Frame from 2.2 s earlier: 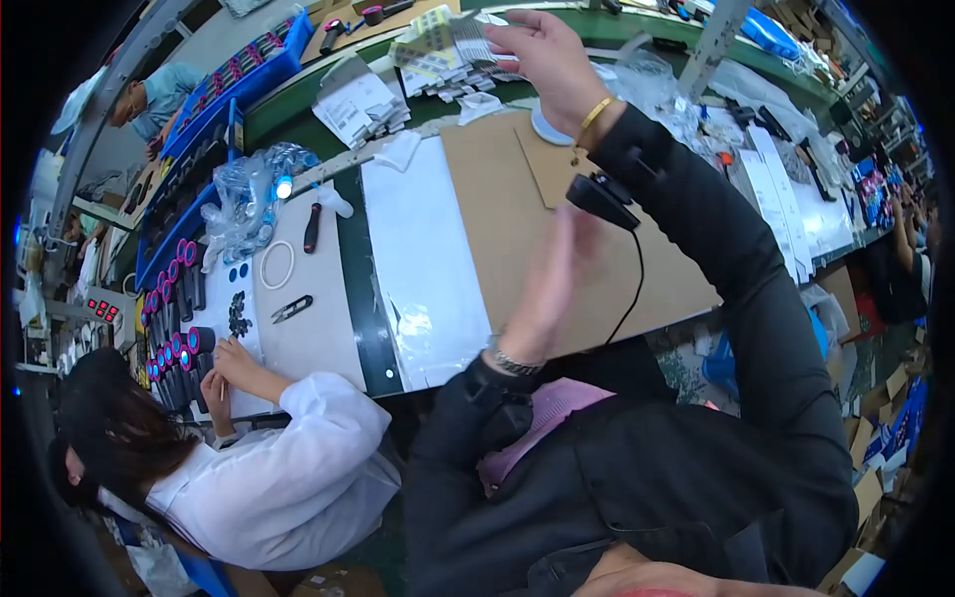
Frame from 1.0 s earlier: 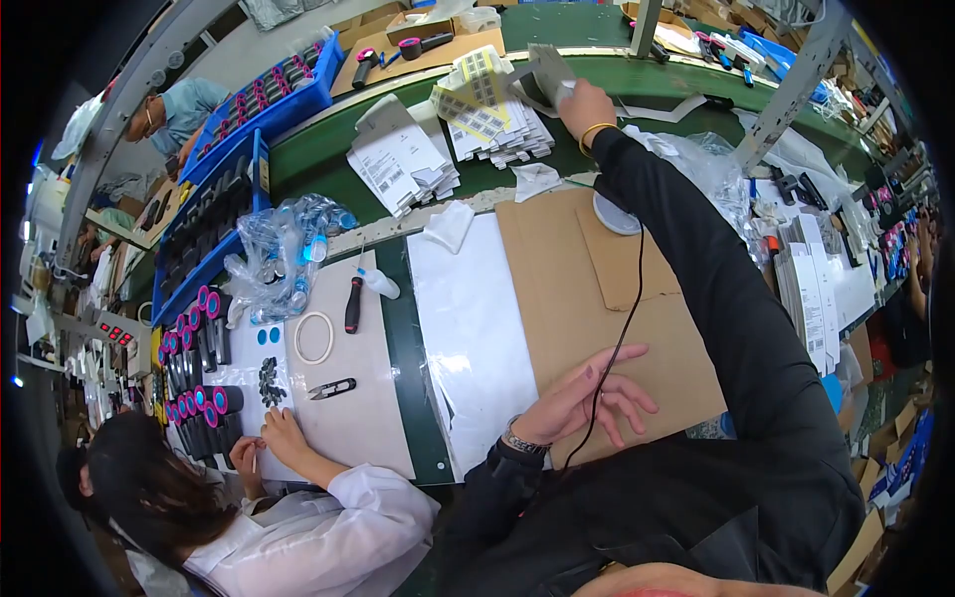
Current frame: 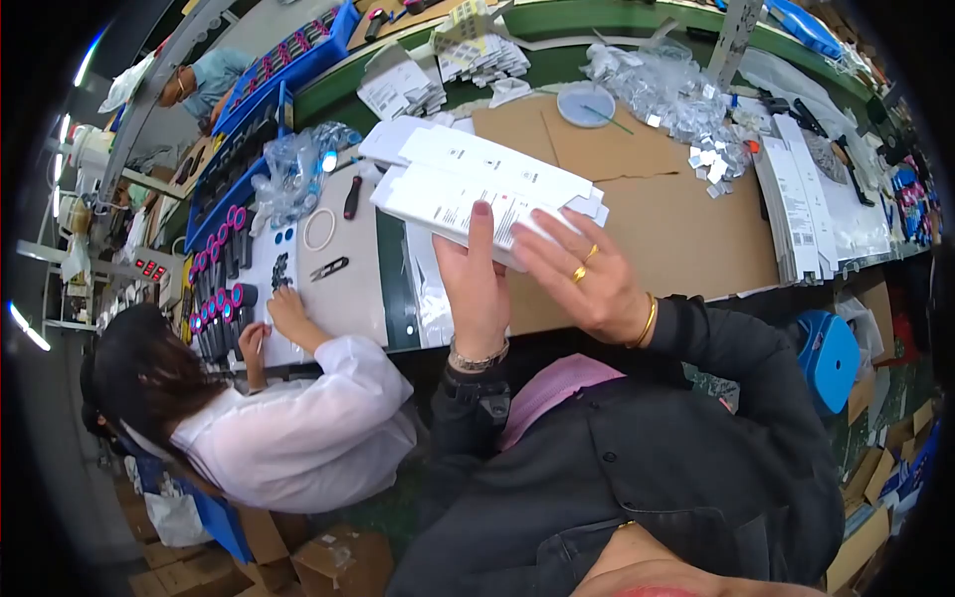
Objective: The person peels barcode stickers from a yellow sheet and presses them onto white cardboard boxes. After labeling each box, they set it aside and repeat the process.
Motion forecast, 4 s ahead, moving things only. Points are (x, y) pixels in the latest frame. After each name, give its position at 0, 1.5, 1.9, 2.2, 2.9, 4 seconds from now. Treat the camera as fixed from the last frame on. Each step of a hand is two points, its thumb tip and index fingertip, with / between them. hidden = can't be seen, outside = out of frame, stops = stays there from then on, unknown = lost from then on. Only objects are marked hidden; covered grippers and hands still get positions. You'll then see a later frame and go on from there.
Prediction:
stack of flat white boxes: (480, 191) (533, 236) stops
flat white cardboard box: (480, 182) (533, 236) stops
yellow barcode sticker sheet: hidden hidden hidden hidden (456, 48) (499, 299)
left hand: (479, 207)/(469, 181) (488, 249)/(474, 261) (472, 87)/(461, 81) (479, 78)/(470, 68) (474, 68)/(465, 65) (574, 348)/(574, 319)
right hand: (545, 268)/(523, 237) (598, 254)/(599, 233) (612, 221)/(606, 201) (620, 254)/(617, 242) (617, 252)/(614, 246) (568, 278)/(550, 277)

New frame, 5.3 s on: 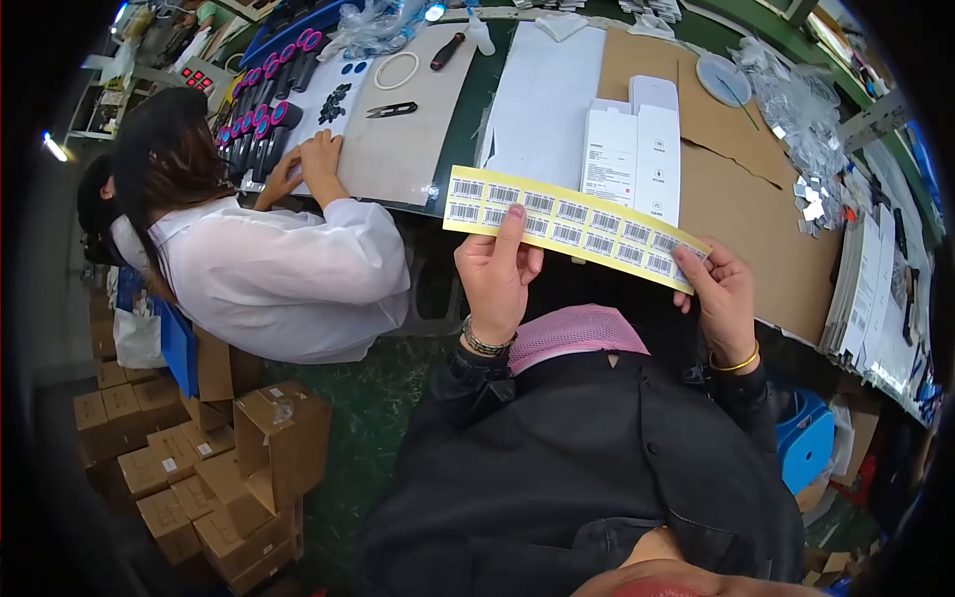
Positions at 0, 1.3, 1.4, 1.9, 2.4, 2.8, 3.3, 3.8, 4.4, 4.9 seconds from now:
yellow barcode sticker sheet: (575, 227) (573, 231) (575, 231) (572, 231) (570, 229) (564, 233) (559, 236) (560, 237) (577, 262) (597, 285)
left hand: (511, 208)/(532, 218) (513, 212)/(535, 224) (514, 212)/(534, 226) (511, 213)/(535, 230) (513, 216)/(534, 223) (500, 213)/(526, 230) (479, 209)/(516, 225) (483, 210)/(515, 223) (573, 261)/(580, 260) (600, 271)/(600, 270)
right hand: (678, 250)/(668, 244) (677, 256)/(667, 251) (676, 256)/(667, 250) (678, 252)/(666, 246) (678, 251)/(666, 248) (672, 259)/(663, 256) (668, 266)/(658, 263) (665, 271)/(657, 268) (649, 261)/(645, 238) (640, 273)/(638, 270)

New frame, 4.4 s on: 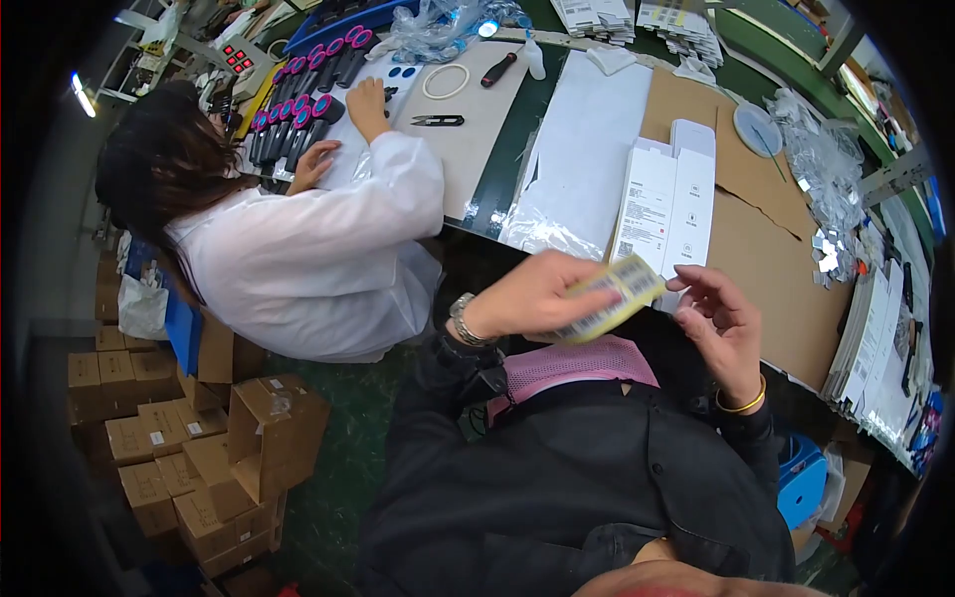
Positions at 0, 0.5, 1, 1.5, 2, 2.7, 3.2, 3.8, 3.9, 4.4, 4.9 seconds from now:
yellow barcode sticker sheet: (612, 296) (626, 319) (622, 320) (620, 318) (624, 317) (583, 232) (589, 246) (655, 312) (648, 313) (638, 321) (636, 321)
left hand: (609, 294)/(613, 294) (632, 306)/(630, 304) (630, 298)/(625, 300) (622, 282)/(619, 289) (629, 297)/(624, 299) (559, 217)/(560, 175) (555, 232)/(553, 198) (665, 276)/(661, 265) (662, 289)/(661, 278) (649, 281)/(654, 281) (652, 280)/(651, 292)
right hand: (680, 302)/(677, 279) (667, 312)/(665, 308) (655, 324)/(652, 319) (654, 319)/(645, 311) (668, 307)/(657, 300) (678, 302)/(666, 282) (682, 295)/(692, 268) (669, 310)/(687, 287) (674, 312)/(692, 287) (669, 311)/(673, 287) (672, 315)/(676, 297)

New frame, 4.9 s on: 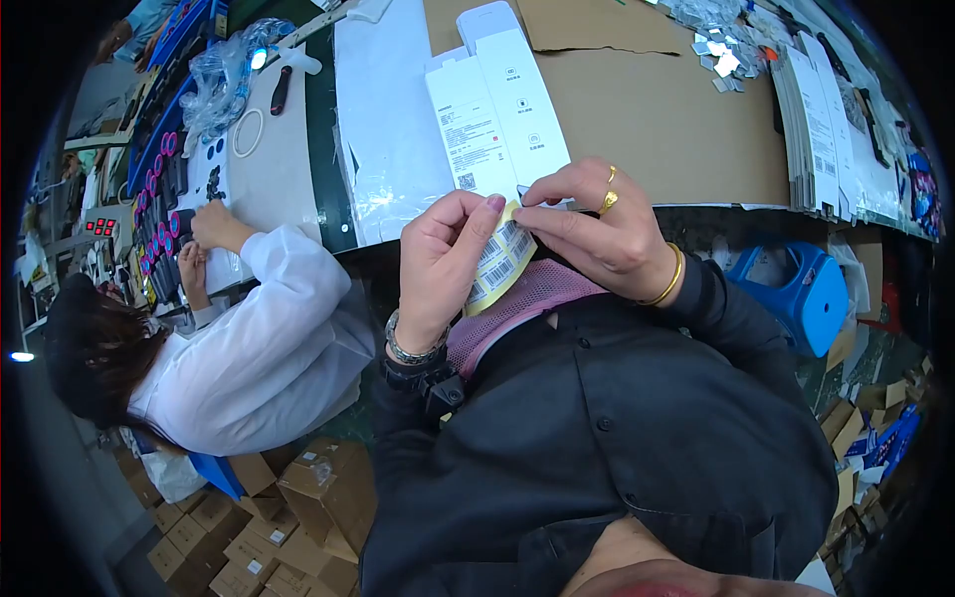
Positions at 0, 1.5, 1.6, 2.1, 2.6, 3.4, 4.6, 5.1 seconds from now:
yellow barcode sticker sheet: (500, 260) (489, 243) (489, 243) (487, 241) (487, 241) (488, 241) (476, 248) (497, 255)
small barcode sticker: (510, 224) (485, 175) (486, 176) (485, 178) (486, 178) (484, 176) (492, 174) (494, 179)
left hand: (493, 206)/(505, 215) (488, 216)/(476, 199) stops
right hand: (540, 228)/(523, 211) (500, 173)/(506, 163) (498, 173)/(505, 163) (501, 174)/(509, 164) (500, 173)/(508, 166) (501, 173)/(508, 167) (553, 149)/(564, 100) (563, 169)/(561, 137)

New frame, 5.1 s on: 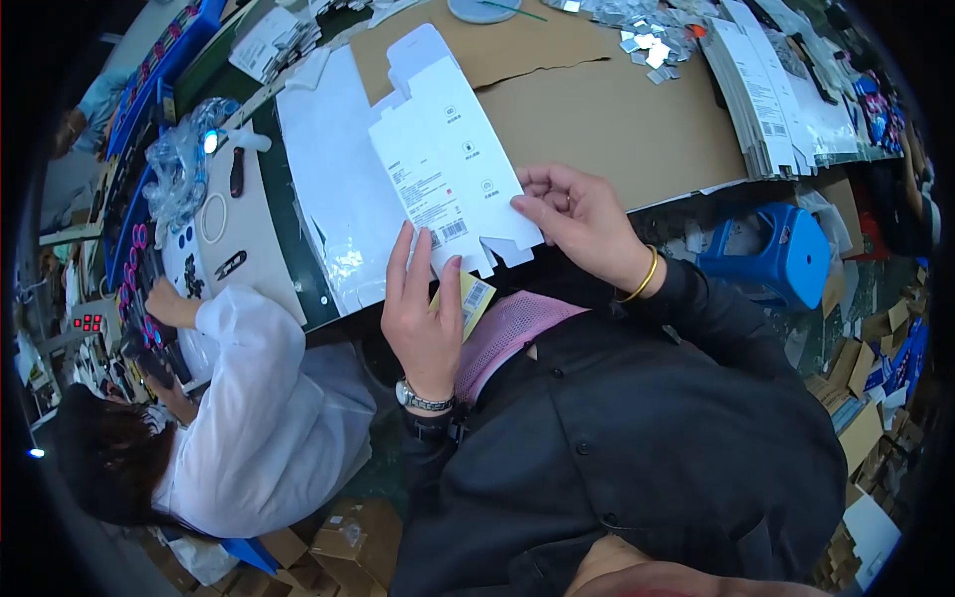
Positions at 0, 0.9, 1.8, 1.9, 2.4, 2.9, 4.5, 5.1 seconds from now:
flat white cardboard box: (451, 158) (574, 135) stops
yellow barcode sticker sheet: (472, 301) (487, 298) (461, 300) (462, 298) (453, 325) (467, 285) hidden hidden
small barcode sticker: (454, 228) hidden (599, 195) stops
small barcode sticker: hidden (497, 284) (481, 280) (479, 281) (480, 250) (452, 226) stops
left hand: (455, 262)/(425, 231) (464, 248)/(467, 238) (461, 272)/(445, 225) (459, 271)/(444, 228) (437, 285)/(431, 273) (459, 271)/(448, 260) unknown
right hand: (517, 205)/(510, 173) (509, 270)/(507, 239) (511, 273)/(487, 262) (512, 276)/(488, 266) (490, 260)/(486, 243) (462, 218)/(465, 207) stops

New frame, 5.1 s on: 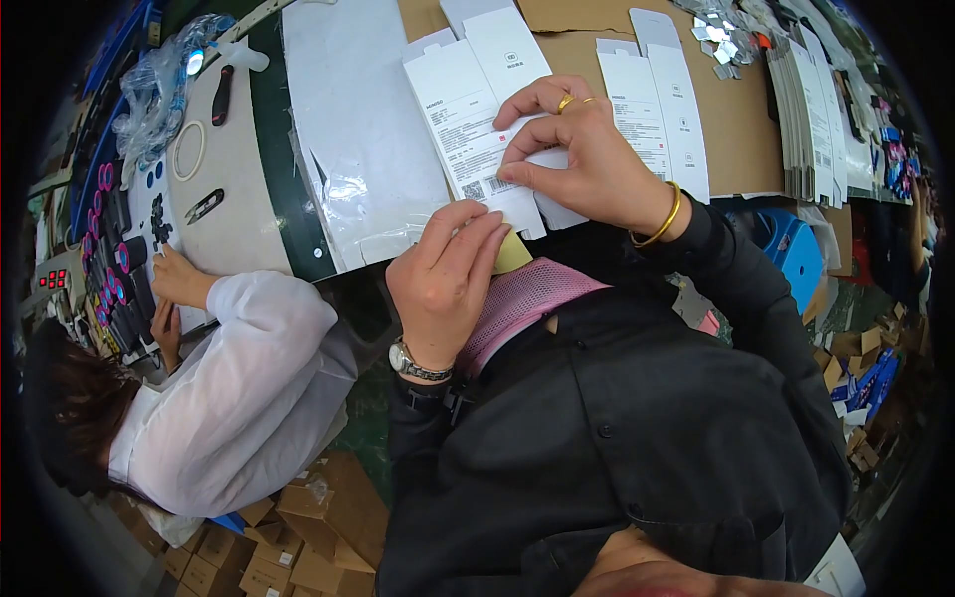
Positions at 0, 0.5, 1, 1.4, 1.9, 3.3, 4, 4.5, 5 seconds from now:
flat white cardboard box: (476, 104) (476, 104) (476, 104) (476, 104) (486, 101) (670, 100) stops
yellow barcode sticker sheet: hidden hidden (510, 253) (507, 258) (506, 268) (458, 249) (446, 239) (444, 242) (468, 242)
small barcode sticker: (500, 184) (501, 182) (501, 180) (501, 180) (491, 181) (643, 173) (643, 173) (643, 173) hidden

